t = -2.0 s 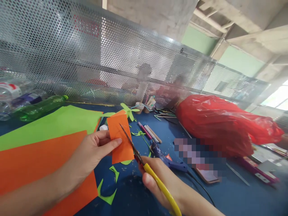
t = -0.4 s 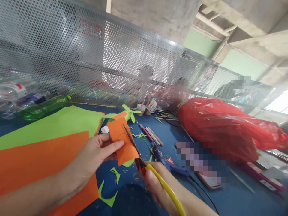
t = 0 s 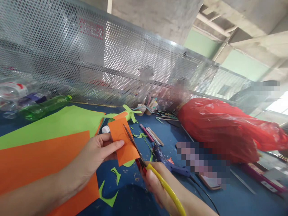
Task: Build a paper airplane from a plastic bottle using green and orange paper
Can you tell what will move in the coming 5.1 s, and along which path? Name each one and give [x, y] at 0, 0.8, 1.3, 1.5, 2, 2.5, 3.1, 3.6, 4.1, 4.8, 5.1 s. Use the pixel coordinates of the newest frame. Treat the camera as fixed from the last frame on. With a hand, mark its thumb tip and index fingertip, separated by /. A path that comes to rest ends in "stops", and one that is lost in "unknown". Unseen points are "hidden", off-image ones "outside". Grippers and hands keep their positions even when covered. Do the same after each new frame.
small orange paper piece: [123, 142] [123, 142] [123, 143] [123, 144] [125, 148] [126, 151] [124, 151] hidden hidden [123, 150] [123, 150]
left hand: [127, 140]/[129, 136] [127, 135]/[131, 132] [129, 139]/[129, 141] [128, 139]/[130, 142] [127, 141]/[130, 145] stops
right hand: [144, 170]/[150, 183] [144, 170]/[151, 183] [145, 176]/[142, 189] [146, 178]/[140, 188] [150, 179]/[141, 189] [147, 178]/[143, 189] [145, 181]/[148, 187] [135, 193]/[153, 192] [136, 186]/[150, 187] [143, 178]/[147, 186] [143, 178]/[147, 186]

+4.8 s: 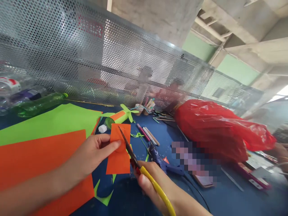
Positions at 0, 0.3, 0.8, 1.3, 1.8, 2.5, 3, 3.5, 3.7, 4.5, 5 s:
small orange paper piece: [119, 149] [120, 149] [121, 149] [122, 149] [123, 151] [125, 153] [126, 153] [126, 153] [126, 153] [125, 151] [123, 150]
left hand: [124, 141]/[124, 150] [125, 143]/[126, 148] [124, 143]/[126, 149] [125, 142]/[126, 149] [126, 144]/[127, 152] [128, 147]/[129, 159] [128, 146]/[130, 157] [128, 146]/[130, 156] [128, 145]/[130, 156] [124, 137]/[128, 142] [125, 137]/[127, 142]
right hand: [138, 176]/[142, 184] [138, 176]/[142, 184] [139, 175]/[142, 183] [139, 176]/[140, 184] [144, 172]/[136, 188] [143, 173]/[135, 190] [142, 175]/[136, 189] [143, 172]/[139, 189] [143, 172]/[139, 190] [142, 172]/[143, 186] [140, 172]/[142, 185]

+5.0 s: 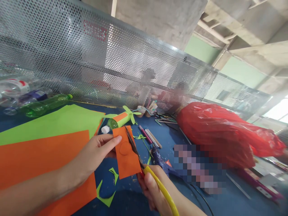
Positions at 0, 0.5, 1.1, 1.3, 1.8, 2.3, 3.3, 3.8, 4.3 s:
small orange paper piece: [126, 152] [124, 151] [119, 150] [119, 150] [123, 158] [124, 164] [123, 166] [116, 161] [114, 159]
left hand: [128, 138]/[130, 143] [127, 139]/[127, 143] [121, 135]/[124, 141] [122, 133]/[126, 140] [128, 142]/[127, 150] [129, 147]/[126, 161] [129, 148]/[129, 159] [127, 141]/[126, 152] [126, 138]/[126, 151]
right hand: [143, 174]/[144, 188] [143, 172]/[143, 187] [143, 171]/[145, 186] [142, 169]/[144, 186] [150, 175]/[141, 187] [151, 177]/[140, 189] [149, 174]/[144, 186] [149, 175]/[149, 187] [149, 171]/[152, 184]

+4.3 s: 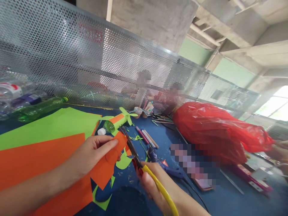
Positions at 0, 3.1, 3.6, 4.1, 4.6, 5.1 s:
small orange paper piece: [109, 161] [112, 139] [111, 133] [112, 132] [112, 132] [115, 125]
left hand: [121, 140]/[121, 152] [128, 142]/[126, 152] [131, 142]/[128, 147] [131, 142]/[129, 146] [129, 141]/[125, 146] [128, 137]/[126, 147]
right hand: [143, 171]/[147, 184] [146, 174]/[134, 177] [145, 173]/[136, 181] [147, 173]/[140, 182] [148, 172]/[144, 185] [147, 171]/[147, 184]

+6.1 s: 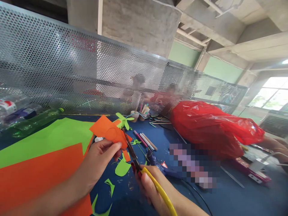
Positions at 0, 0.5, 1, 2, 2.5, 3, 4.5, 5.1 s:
small orange paper piece: [109, 132] [109, 131] [110, 129] [113, 127] [114, 129] [118, 134] stops
left hand: [123, 142]/[120, 154] [122, 141]/[121, 152] [120, 141]/[117, 151] [120, 136]/[117, 148] [121, 138]/[120, 149] [126, 143]/[121, 158] [123, 139]/[121, 150] [123, 139]/[119, 150]
right hand: [140, 173]/[143, 189] [141, 173]/[144, 189] [141, 172]/[143, 188] [136, 171]/[142, 188] [138, 179]/[136, 191] [140, 177]/[136, 189] [142, 178]/[143, 190] [142, 180]/[141, 190]

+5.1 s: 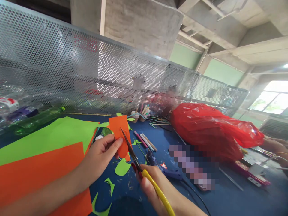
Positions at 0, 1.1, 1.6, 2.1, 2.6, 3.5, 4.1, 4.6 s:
small orange paper piece: [120, 135] [120, 142] [119, 143] [119, 142] [119, 142] [118, 139] [118, 140] [120, 145]
left hand: [124, 138]/[120, 149] [128, 146]/[124, 161] [128, 147]/[124, 162] [128, 146]/[126, 159] [129, 146]/[126, 159] [125, 140]/[126, 143] [125, 141]/[126, 146] [128, 143]/[126, 155]
right hand: [143, 179]/[141, 189] [143, 173]/[137, 190] [142, 171]/[139, 191] [142, 172]/[143, 188] [142, 172]/[142, 186] [140, 174]/[144, 187] [139, 175]/[137, 189] [139, 177]/[134, 187]

